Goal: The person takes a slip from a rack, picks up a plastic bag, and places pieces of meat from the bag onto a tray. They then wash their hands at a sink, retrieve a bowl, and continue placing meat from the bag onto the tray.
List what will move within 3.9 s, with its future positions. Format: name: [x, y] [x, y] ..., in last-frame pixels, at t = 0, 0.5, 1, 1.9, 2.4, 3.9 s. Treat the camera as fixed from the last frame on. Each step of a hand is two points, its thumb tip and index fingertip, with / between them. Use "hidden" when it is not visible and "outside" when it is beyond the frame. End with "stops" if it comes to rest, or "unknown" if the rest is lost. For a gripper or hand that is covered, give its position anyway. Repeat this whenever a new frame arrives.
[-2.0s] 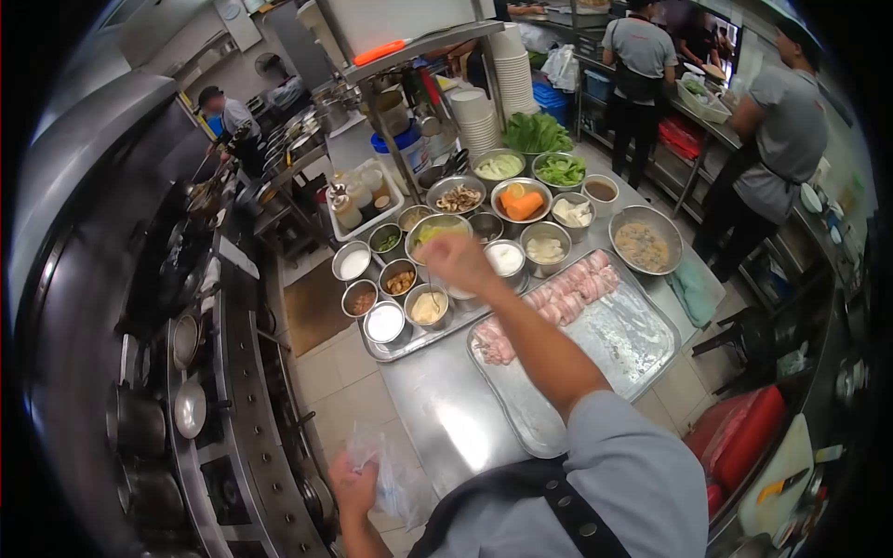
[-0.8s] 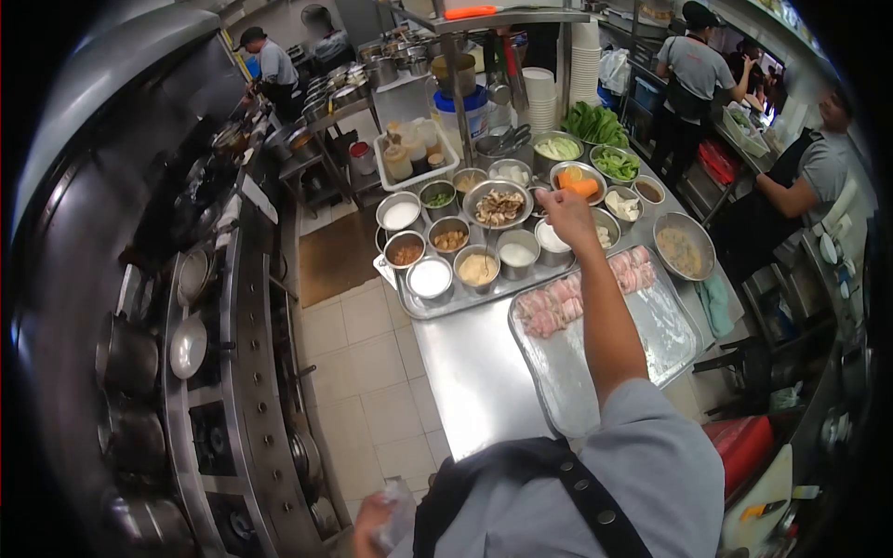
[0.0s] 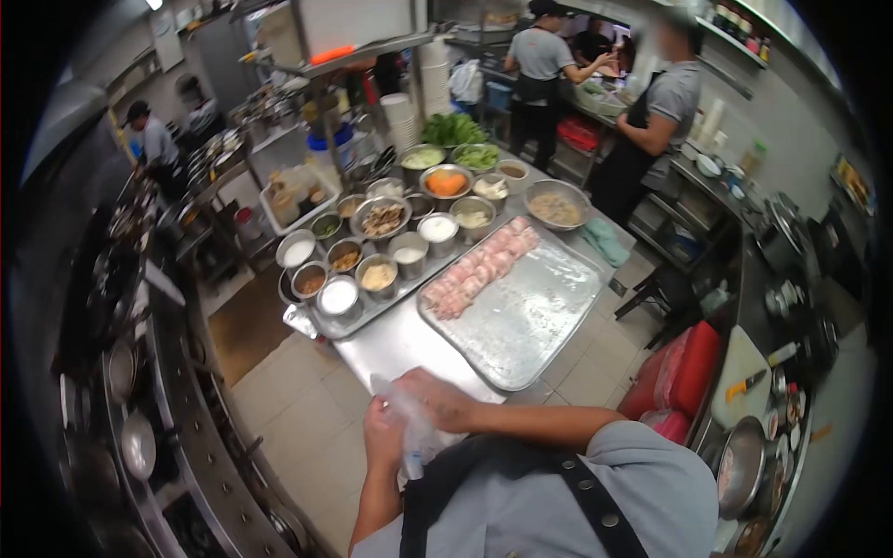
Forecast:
clear zip plastic bag: [413, 430] [404, 432] [371, 474] [376, 403] [416, 392] [415, 399]
spare clear plastic bags: [405, 416] [405, 370] [431, 162] [392, 185] stops
bacon-wrapped meat roll: [449, 307] [449, 307] [449, 307] [449, 307] [449, 307] [465, 331]
left hand: [401, 407]/[397, 394] [390, 403]/[390, 393] [335, 461]/[335, 462] [362, 407]/[357, 395] [409, 394]/[403, 382] [406, 397]/[400, 397]
right hand: [415, 398]/[396, 382] [422, 379]/[421, 355] [441, 167]/[447, 147] [410, 381]/[408, 373] [429, 376]/[432, 381] [464, 326]/[457, 324]

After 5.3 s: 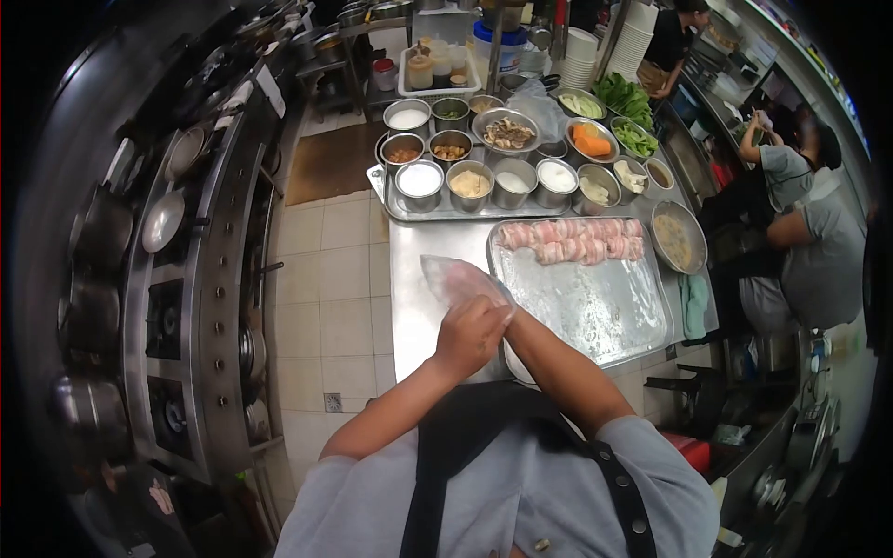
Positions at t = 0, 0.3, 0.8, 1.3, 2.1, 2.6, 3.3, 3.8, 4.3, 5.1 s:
clear zip plastic bag: [460, 285] [470, 293] [468, 314] [451, 305] [449, 321] [451, 318] [450, 313] [448, 315] [446, 313] [446, 306]
bacon-wrapped meat roll: [459, 283] [450, 294] [447, 316] [442, 302] [425, 311] [432, 311] [430, 309] [423, 313] [423, 312] [420, 298]
left hand: [503, 315]/[507, 307] [452, 294]/[423, 271] [419, 283]/[403, 280] [463, 333]/[458, 324] [406, 287]/[403, 289] [431, 270]/[430, 268] [421, 277]/[427, 276] [422, 275]/[424, 272] [437, 275]/[438, 272] [417, 300]/[408, 290]
right hand: [465, 272]/[453, 268] [456, 289]/[442, 280] [443, 307]/[433, 302] [430, 308]/[417, 290] [420, 313]/[426, 315] [429, 318]/[426, 305] [427, 302]/[423, 303] [433, 311]/[430, 307] [441, 312]/[440, 305] [450, 327]/[444, 325]

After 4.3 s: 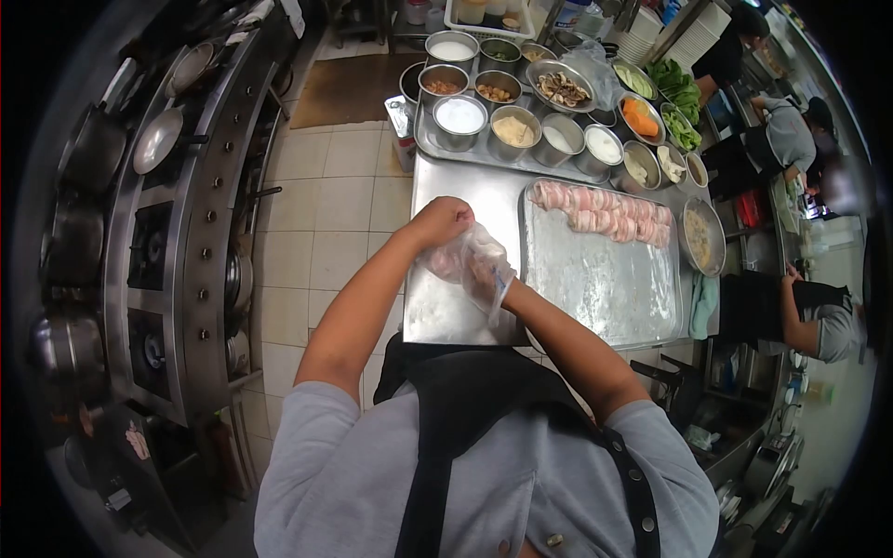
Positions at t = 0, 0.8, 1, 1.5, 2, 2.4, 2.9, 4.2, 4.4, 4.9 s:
clear zip plastic bag: [467, 265] [473, 259] [477, 262] [475, 266] [475, 266] [475, 266] [460, 245] [472, 248] [474, 250] [470, 256]
bacon-wrapped meat roll: [442, 261] [449, 247] [449, 244] [447, 247] [447, 247] [447, 247] [436, 247] stops
bacon-wrapped meat roll: [583, 220] [583, 220] [583, 220] [580, 219] [563, 236] [565, 263] [485, 258] [463, 237] stops
bacon-wrapped meat roll: [606, 223] [606, 223] [606, 223] [606, 223] [606, 223] [606, 223] [606, 223] [606, 223] [601, 222] [586, 237]
left hand: [466, 223]/[467, 220] [441, 248]/[432, 235] [439, 245]/[427, 233] [439, 283]/[431, 275] [442, 287]/[436, 280] [484, 303]/[466, 275] [476, 283]/[474, 278] [491, 275]/[488, 272] [488, 277]/[482, 276] [477, 280]/[472, 281]
right hand: [461, 263]/[460, 255] [476, 283]/[468, 279] [544, 277]/[529, 264] [587, 225]/[582, 214] [569, 239]/[567, 229] [580, 253]/[560, 243] [477, 255]/[471, 237] [563, 245]/[558, 230] [609, 228]/[605, 211] [595, 247]/[594, 221]

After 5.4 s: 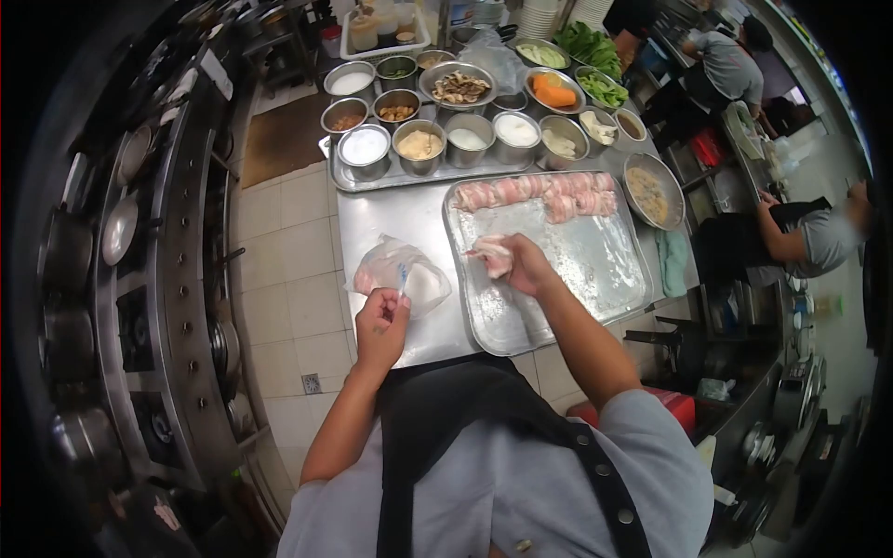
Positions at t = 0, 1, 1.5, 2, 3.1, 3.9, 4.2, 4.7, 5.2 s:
clear zip plastic bag: [399, 276] [380, 269] [385, 268] [389, 270] [397, 274] [386, 271] [384, 271] [387, 274] [400, 280]
bacon-wrapped meat roll: [493, 257] [394, 264] [385, 260] [384, 253] [385, 252] [376, 252] [371, 253] [380, 252] [389, 250]
bacon-wrapped meat roll: [560, 208] [560, 208] [560, 208] [560, 208] [549, 225] [426, 276] [405, 274] [393, 276] [391, 279]
left hand: [407, 297]/[402, 297] [406, 290]/[403, 289] [407, 290]/[406, 288] [423, 297]/[420, 294] [414, 312]/[407, 310] [417, 300]/[413, 297] [422, 303]/[417, 300] [427, 318]/[423, 316] [422, 321]/[418, 320]
right hand: [501, 239]/[482, 236] [387, 275]/[387, 252] [396, 277]/[397, 254] [400, 280]/[391, 259] [553, 234]/[553, 213] [422, 283]/[404, 270] [408, 302]/[400, 278] [405, 303]/[401, 289] [561, 217]/[551, 195]

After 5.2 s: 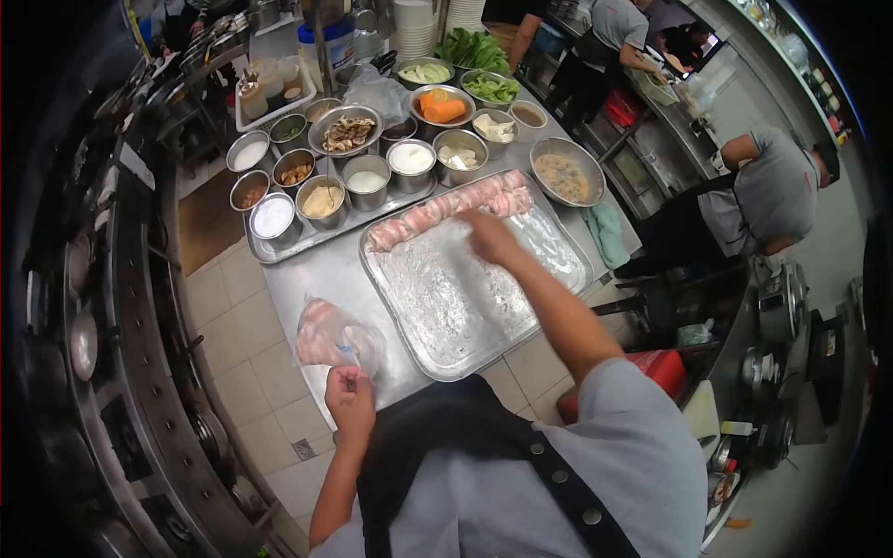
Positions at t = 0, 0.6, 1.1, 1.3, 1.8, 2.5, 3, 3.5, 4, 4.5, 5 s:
clear zip plastic bag: [336, 336] [338, 337] [340, 338] [338, 337] [321, 337] [309, 342] [310, 342] [320, 337] [342, 335] stops
bacon-wrapped meat roll: [310, 350] [311, 349] [312, 349] [311, 348] [299, 352] [288, 359] [287, 357] [299, 352] [312, 348] stops
bacon-wrapped meat roll: [317, 312] [320, 312] [322, 312] [321, 312] [307, 316] [296, 322] [297, 320] [310, 316] [322, 311] stops
bacon-wrapped meat roll: [326, 339] [331, 338] [335, 338] [330, 337] [303, 350] hidden hidden hidden hidden hidden hidden
bacon-wrapped meat roll: [502, 205] [496, 212] [492, 217] [487, 228] [400, 338] [342, 333] [340, 338] stops
right hand: [473, 230]/[457, 212] [497, 217]/[493, 203] [495, 219]/[488, 208] [486, 235]/[484, 225] [392, 320]/[374, 336] [342, 346]/[332, 329] [356, 345]/[349, 330] [355, 361]/[342, 343] [528, 202]/[519, 189] [528, 209]/[518, 197] [528, 211]/[520, 193]

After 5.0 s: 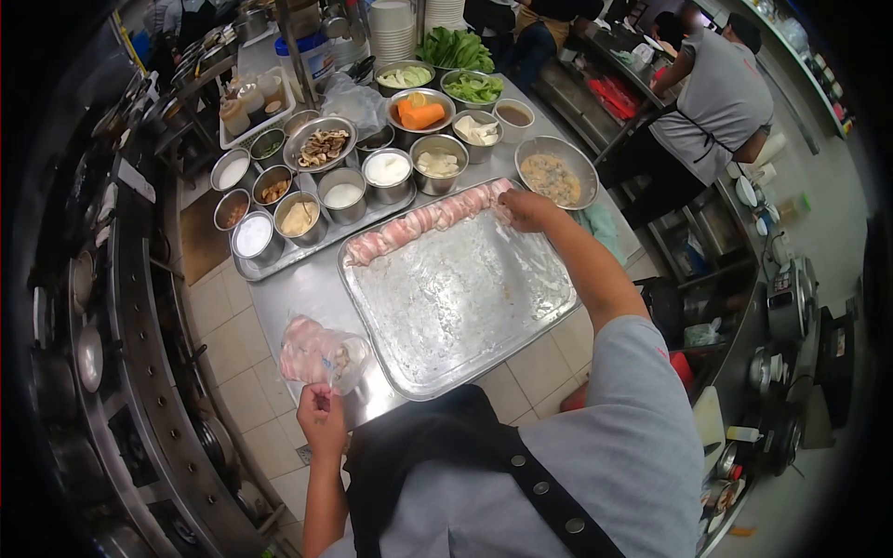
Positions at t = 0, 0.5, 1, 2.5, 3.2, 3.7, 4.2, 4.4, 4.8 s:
clear zip plastic bag: [321, 354] [323, 354] [304, 352] [303, 354] [286, 362] [266, 358] [248, 371] [226, 377] [298, 402]
bacon-wrapped meat roll: [292, 367] [292, 365] [280, 369] [273, 375] hidden hidden hidden hidden hidden
bacon-wrapped meat roll: [300, 331] [302, 330] [287, 334] [278, 340] hidden hidden hidden hidden hidden
bacon-wrapped meat roll: [502, 209] [503, 211] [402, 331] [322, 351] hidden hidden hidden hidden hidden
left hand: [336, 386]/[331, 387] [335, 386]/[330, 387] [332, 373]/[322, 370] [337, 367]/[330, 368] [253, 382]/[251, 400] [231, 368]/[225, 385] [273, 369]/[216, 341] [293, 371]/[259, 347] [286, 367]/[284, 361]
right hand: [512, 218]/[504, 199] [498, 212]/[499, 200] [400, 318]/[380, 318] [350, 377]/[348, 372] [302, 316]/[294, 310] [268, 300]/[273, 306] [248, 359]/[251, 354] [224, 391]/[223, 381] [255, 390]/[216, 376]

